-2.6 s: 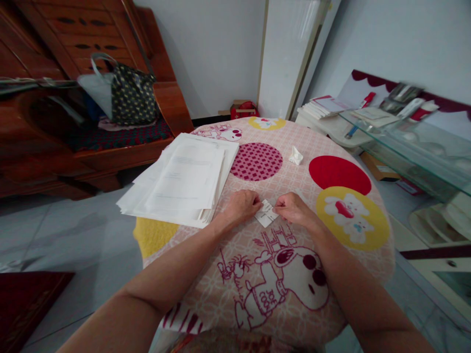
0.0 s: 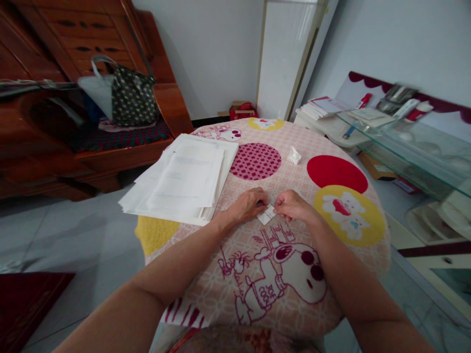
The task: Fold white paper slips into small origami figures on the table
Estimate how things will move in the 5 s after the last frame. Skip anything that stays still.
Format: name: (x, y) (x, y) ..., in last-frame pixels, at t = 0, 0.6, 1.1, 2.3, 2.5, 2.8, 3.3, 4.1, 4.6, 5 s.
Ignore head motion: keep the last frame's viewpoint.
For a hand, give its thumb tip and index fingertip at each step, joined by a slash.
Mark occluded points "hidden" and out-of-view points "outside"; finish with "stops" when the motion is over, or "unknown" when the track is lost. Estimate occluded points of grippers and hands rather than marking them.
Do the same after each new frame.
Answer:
small folded white paper slip: (266, 214) (267, 214) (267, 215) (266, 215) (265, 214) (264, 212) (265, 214) (270, 190) (269, 191) (264, 204)
left hand: (264, 207)/(266, 209) (265, 207)/(266, 210) (265, 207)/(266, 210) (261, 207)/(266, 205) (255, 207)/(266, 205) (250, 206)/(268, 204) (264, 205)/(269, 202) (266, 192)/(260, 190) (262, 192)/(264, 192) (253, 207)/(258, 206)
right hand: (275, 211)/(276, 212) (275, 209)/(279, 212) (276, 210)/(280, 212) (269, 211)/(277, 211) (269, 210)/(278, 211) (271, 211)/(278, 211) (272, 211)/(277, 211) (270, 196)/(271, 195) (276, 195)/(276, 201) (270, 212)/(269, 211)

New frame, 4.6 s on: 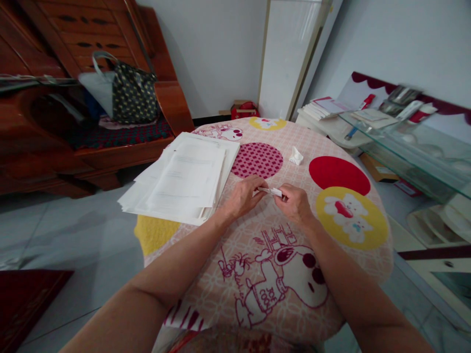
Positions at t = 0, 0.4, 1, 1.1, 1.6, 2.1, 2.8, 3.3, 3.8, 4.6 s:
small folded white paper slip: (271, 191) (265, 205) (266, 205) (266, 205) (267, 204) (267, 205) (268, 207) (268, 206) (269, 207) (265, 204)
left hand: (264, 192)/(266, 192) (254, 207)/(259, 207) (255, 207)/(257, 209) (256, 205)/(257, 209) (258, 202)/(256, 205) (258, 201)/(255, 205) (259, 202)/(268, 202) (261, 202)/(268, 206) (261, 202)/(268, 206) (259, 205)/(268, 205)
right hand: (278, 195)/(277, 201) (271, 213)/(270, 212) (272, 211)/(277, 218) (272, 210)/(278, 217) (274, 210)/(278, 214) (274, 209)/(277, 214) (272, 209)/(277, 213) (270, 210)/(278, 212) (273, 205)/(280, 211) (266, 209)/(272, 212)

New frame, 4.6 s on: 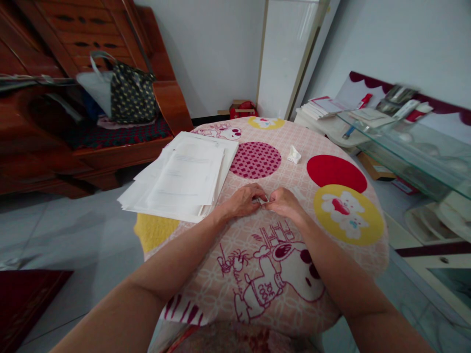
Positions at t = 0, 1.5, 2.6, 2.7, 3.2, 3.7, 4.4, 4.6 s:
small folded white paper slip: (263, 202) (265, 190) (267, 193) (267, 192) (268, 186) (268, 192) (265, 200) (265, 203)
left hand: (257, 203)/(266, 202) (265, 193)/(254, 202) (263, 186)/(258, 192) (263, 186)/(259, 191) (261, 183)/(258, 189) (263, 183)/(261, 191) (267, 193)/(264, 195) (266, 195)/(265, 195)
right hand: (264, 207)/(270, 209) (266, 197)/(270, 207) (268, 198)/(269, 202) (268, 197)/(269, 202) (271, 191)/(270, 201) (266, 196)/(264, 201) (262, 198)/(268, 208) (263, 200)/(266, 207)

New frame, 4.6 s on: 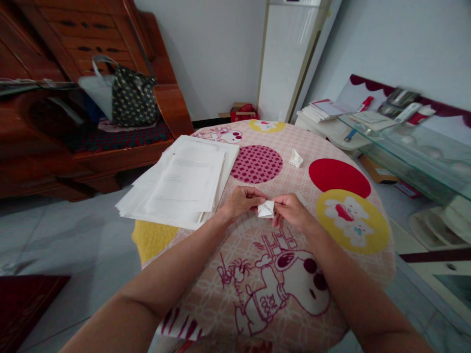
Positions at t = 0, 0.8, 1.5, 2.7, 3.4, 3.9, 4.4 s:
left hand: (268, 201)/(267, 201) (269, 197)/(266, 203) (266, 193)/(258, 203) (268, 195)/(258, 206) (260, 209)/(268, 202) (259, 211)/(264, 213) (262, 212)/(263, 215)
right hand: (265, 206)/(267, 214) (268, 200)/(268, 211) (265, 211)/(270, 216) (261, 212)/(267, 220) (270, 207)/(274, 214) (274, 213)/(269, 214) unknown

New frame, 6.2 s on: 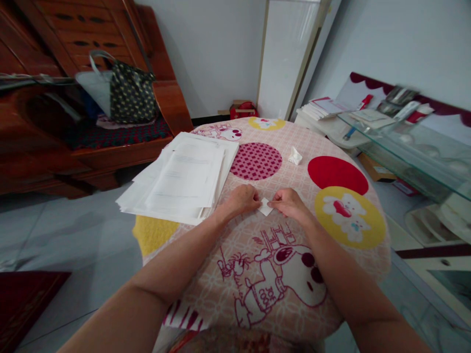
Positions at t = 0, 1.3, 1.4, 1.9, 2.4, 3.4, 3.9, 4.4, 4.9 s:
small folded white paper slip: (266, 207) (266, 207) (266, 207) (264, 207) (265, 208) (269, 195) (268, 205) stops
left hand: (257, 202)/(256, 204) (261, 203)/(255, 204) (262, 204)/(256, 205) (251, 205)/(260, 200) (262, 203)/(264, 200) (260, 199)/(263, 198) (260, 205)/(263, 207) (259, 207)/(259, 211) (257, 208)/(262, 207)
right hand: (268, 204)/(273, 207) (268, 204)/(274, 203) (267, 204)/(274, 203) (268, 205)/(274, 203) (268, 205)/(273, 204) (271, 200)/(277, 206) (271, 208)/(271, 210) (272, 209)/(274, 217) (272, 208)/(273, 214)

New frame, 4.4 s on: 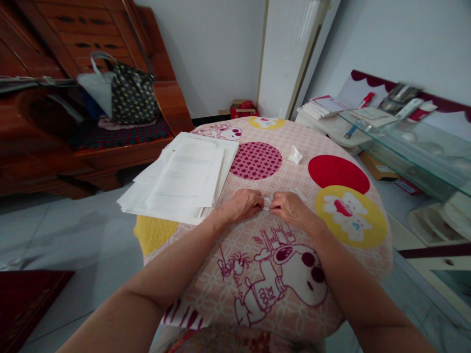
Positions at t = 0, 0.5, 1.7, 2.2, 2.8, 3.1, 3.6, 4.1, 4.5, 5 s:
left hand: (259, 206)/(259, 211) (257, 207)/(262, 206) (261, 202)/(258, 207) (260, 201)/(259, 206) (260, 201)/(259, 204) (261, 202)/(260, 202) (269, 201)/(262, 206) (267, 207)/(262, 210) (265, 212)/(261, 214) (267, 206)/(264, 208)
right hand: (272, 209)/(274, 216) (272, 207)/(273, 213) (272, 204)/(276, 207) (270, 205)/(275, 206) (277, 205)/(275, 204) (271, 205)/(275, 204) (268, 204)/(275, 208) (270, 203)/(277, 207) stops

